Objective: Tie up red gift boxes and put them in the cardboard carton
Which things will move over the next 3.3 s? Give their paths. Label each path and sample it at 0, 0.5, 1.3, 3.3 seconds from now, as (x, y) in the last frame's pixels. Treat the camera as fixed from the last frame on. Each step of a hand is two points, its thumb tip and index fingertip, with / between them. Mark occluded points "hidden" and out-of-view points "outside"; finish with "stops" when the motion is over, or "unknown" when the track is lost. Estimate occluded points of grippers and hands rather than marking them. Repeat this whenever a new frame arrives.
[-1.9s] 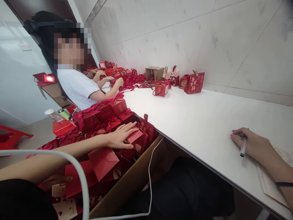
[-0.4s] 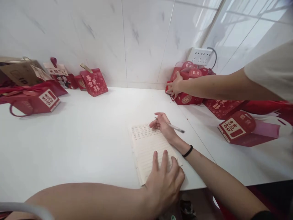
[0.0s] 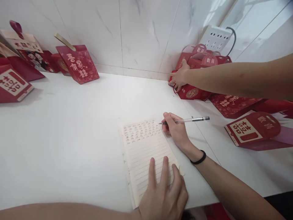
clear pen with black cap: (185, 120) (164, 128) (164, 154) (181, 114)
left hand: (183, 193)/(182, 177) (185, 203)/(187, 196) (178, 211)/(186, 204) (151, 162)/(154, 151)
right hand: (163, 112)/(164, 124) (134, 129)/(145, 131) (129, 142)/(138, 148) (166, 103)/(161, 112)

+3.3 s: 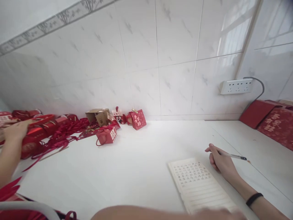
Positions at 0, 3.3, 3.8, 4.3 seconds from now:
clear pen with black cap: (230, 155) hidden hidden (225, 171)

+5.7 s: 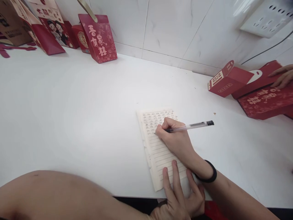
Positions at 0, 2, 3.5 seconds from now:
clear pen with black cap: (187, 127) hidden (234, 185)
left hand: (183, 189)/(199, 182) (180, 179)/(188, 170) unknown

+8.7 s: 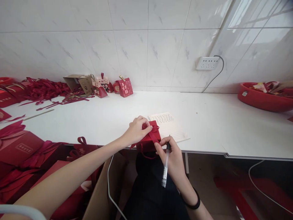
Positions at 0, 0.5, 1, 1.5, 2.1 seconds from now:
clear pen with black cap: (166, 164) (173, 163) (175, 168) (173, 139) (173, 129)
left hand: (152, 126)/(149, 129) (149, 130)/(147, 131) (150, 130)/(148, 132) (154, 132)/(149, 131) (154, 133)/(154, 132)
right hand: (156, 143)/(160, 146) (158, 143)/(163, 146) (161, 148)/(167, 152) (162, 128)/(163, 127) (159, 125)/(163, 125)

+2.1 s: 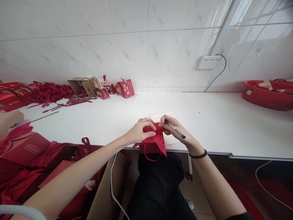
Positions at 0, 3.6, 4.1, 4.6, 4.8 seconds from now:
clear pen with black cap: (175, 129) hidden hidden (205, 135) (203, 129)

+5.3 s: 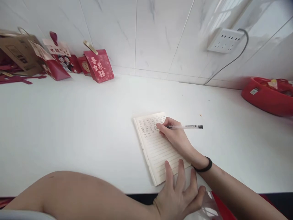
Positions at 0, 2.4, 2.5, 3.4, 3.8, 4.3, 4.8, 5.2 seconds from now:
clear pen with black cap: (181, 127) (196, 117) (193, 118) (186, 118) (213, 117) (199, 120) (197, 134) (196, 141)
red floral gift box with gold strap handle: (99, 66) (99, 66) (99, 66) (117, 75) (166, 118) (165, 120) (162, 125) (163, 127)
right hand: (157, 124)/(166, 130) (178, 106)/(173, 115) (178, 106)/(173, 115) (175, 106)/(172, 116) (206, 98)/(199, 103) (183, 99)/(182, 103) (176, 112)/(178, 114) (177, 118)/(186, 119)

